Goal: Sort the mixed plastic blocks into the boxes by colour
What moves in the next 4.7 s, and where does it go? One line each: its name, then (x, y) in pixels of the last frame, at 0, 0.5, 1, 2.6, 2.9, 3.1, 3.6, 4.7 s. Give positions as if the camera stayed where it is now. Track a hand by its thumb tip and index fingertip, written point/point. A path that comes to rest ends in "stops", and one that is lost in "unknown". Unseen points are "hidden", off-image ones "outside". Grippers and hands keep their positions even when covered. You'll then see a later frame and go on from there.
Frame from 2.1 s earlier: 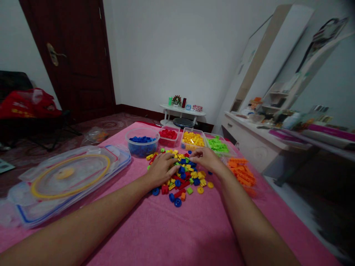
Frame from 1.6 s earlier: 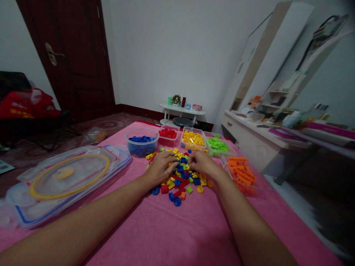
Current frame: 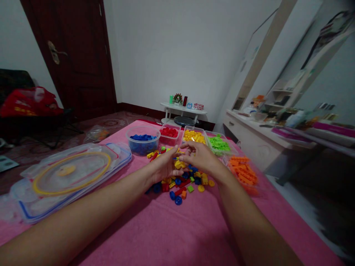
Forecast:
handful of yellow blocks: (179, 164) (181, 163) (191, 136) hidden hidden hidden hidden hidden
small bunch of blue blocks: hidden hidden hidden (189, 154) (170, 132) (149, 124) hidden hidden
left hand: (179, 146)/(189, 154) (187, 155)/(191, 158) (199, 118)/(199, 125) (194, 137)/(199, 147) (175, 123)/(177, 125) (156, 122)/(156, 122) (179, 145)/(180, 146) (181, 165)/(183, 161)
right hand: (179, 157)/(179, 149) (220, 121)/(212, 126) (217, 129)/(214, 132) (191, 146)/(191, 139) (194, 144)/(193, 142) (189, 152)/(186, 149) (192, 154)/(188, 151) (190, 163)/(186, 159)

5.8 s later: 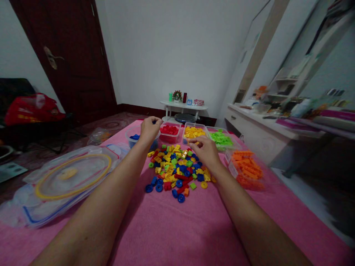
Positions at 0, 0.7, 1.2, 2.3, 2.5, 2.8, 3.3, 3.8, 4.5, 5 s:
small bunch of blue blocks: hidden hidden hidden (181, 146) (186, 151) (179, 135) hidden hidden hidden hidden
left hand: (162, 122)/(163, 123) (163, 152)/(170, 153) (162, 157)/(168, 152) (185, 143)/(185, 145) (191, 137)/(194, 147) (182, 128)/(183, 132) (176, 134)/(178, 132) (185, 152)/(186, 152) (186, 153)/(185, 153) (191, 135)/(195, 144)
right hand: (191, 143)/(189, 143) (179, 162)/(169, 154) (180, 161)/(178, 162) (191, 160)/(188, 162) (190, 144)/(188, 142) (196, 137)/(194, 137) (194, 150)/(191, 145) (188, 150)/(186, 151) (182, 183)/(183, 179) (194, 148)/(197, 152)

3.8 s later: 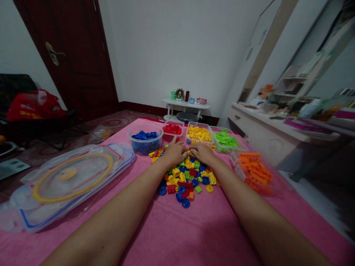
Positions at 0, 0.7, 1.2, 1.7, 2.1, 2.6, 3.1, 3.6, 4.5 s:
small bunch of red blocks: hidden hidden (195, 146) (183, 132) (175, 127) hidden hidden hidden hidden
left hand: (190, 153)/(190, 152) (190, 154)/(189, 153) (197, 135)/(200, 145) (188, 120)/(189, 123) (175, 128)/(170, 129) (177, 133)/(178, 131) (189, 145)/(193, 145) (172, 192)/(175, 187) (183, 150)/(186, 154)
right hand: (191, 150)/(189, 152) (187, 186)/(188, 182) (200, 150)/(202, 153) (206, 141)/(205, 142) (204, 144)/(202, 146) (203, 146)/(201, 150) (197, 160)/(192, 159) (198, 170)/(195, 167) (199, 187)/(194, 186)

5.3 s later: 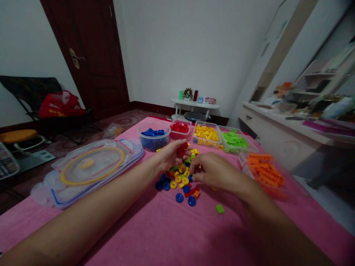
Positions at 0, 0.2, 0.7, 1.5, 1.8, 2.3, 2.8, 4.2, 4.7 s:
handful of red blocks: (183, 149) (182, 150) (181, 150) (179, 149) (183, 158) (187, 138) hidden hidden hidden
long red block: (191, 192) (191, 192) (191, 192) (190, 194) (193, 160) (192, 140) hidden hidden hidden
left hand: (186, 142)/(191, 148) (185, 141)/(190, 147) (185, 142)/(189, 146) (183, 141)/(189, 145) (188, 141)/(194, 151) (189, 129)/(195, 135) unknown
right hand: (197, 175)/(191, 175) (196, 189)/(191, 189) (201, 170)/(203, 167) (197, 191)/(193, 193) (195, 165)/(195, 166) (212, 134)/(210, 133) (214, 136)/(210, 135) (212, 137)/(207, 138) (211, 139)/(206, 139)

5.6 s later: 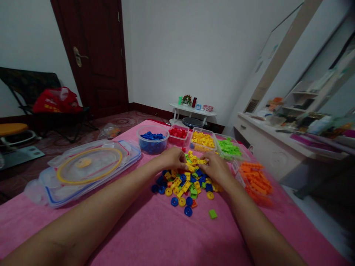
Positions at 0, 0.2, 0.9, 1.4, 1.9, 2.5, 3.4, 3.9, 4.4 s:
small bunch of yellow blocks: (202, 161) (199, 158) (196, 155) (205, 136) hidden hidden hidden hidden hidden
left hand: (187, 168)/(185, 166) (189, 161)/(184, 163) (194, 156)/(191, 160) (181, 149)/(183, 146) (176, 147)/(180, 146) (182, 160)/(178, 163) (186, 149)/(189, 151) (190, 150)/(192, 151) unknown
right hand: (202, 164)/(200, 159) (199, 160)/(196, 155) (191, 158)/(191, 153) (204, 136)/(207, 134) (184, 149)/(181, 147) (192, 162)/(190, 163) (191, 145)/(193, 144) (197, 140)/(198, 142) (203, 140)/(202, 142)

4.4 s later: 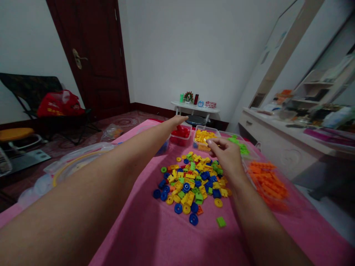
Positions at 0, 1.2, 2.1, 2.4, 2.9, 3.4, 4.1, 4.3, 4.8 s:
right hand: (207, 140)/(206, 141) (190, 166)/(182, 164) (196, 172)/(192, 169) (196, 170)/(194, 168) (195, 165)/(189, 159) (196, 164)/(192, 160) (194, 166)/(191, 165) (193, 166)/(190, 166) (191, 162)/(186, 153)

